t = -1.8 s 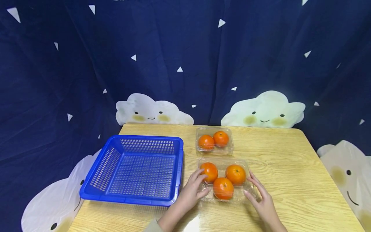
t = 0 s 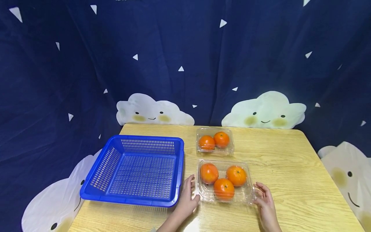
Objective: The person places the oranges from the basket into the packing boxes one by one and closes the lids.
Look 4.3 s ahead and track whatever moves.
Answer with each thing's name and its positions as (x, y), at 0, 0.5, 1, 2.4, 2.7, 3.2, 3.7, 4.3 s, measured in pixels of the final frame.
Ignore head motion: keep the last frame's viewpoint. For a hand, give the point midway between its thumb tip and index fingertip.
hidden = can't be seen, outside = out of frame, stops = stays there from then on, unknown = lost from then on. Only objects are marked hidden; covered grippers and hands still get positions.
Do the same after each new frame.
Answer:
large clear plastic box with three oranges: (225, 182) (225, 182) (225, 181) (225, 181) (225, 181) (225, 181) (223, 179) (220, 173)
left hand: (198, 185) (200, 198) (201, 198) (199, 189) (203, 186) (212, 190) (211, 187) (208, 180)
right hand: (255, 191) (252, 201) (253, 203) (255, 195) (253, 190) (242, 193) (241, 189) (237, 182)

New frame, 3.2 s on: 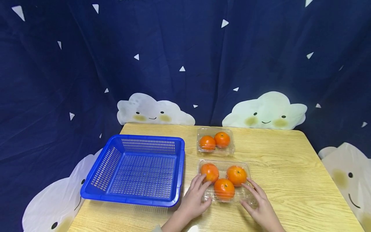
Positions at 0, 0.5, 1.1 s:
large clear plastic box with three oranges: (225, 182) (224, 179) (221, 174)
left hand: (212, 190) (211, 187) (209, 180)
right hand: (243, 193) (241, 190) (238, 182)

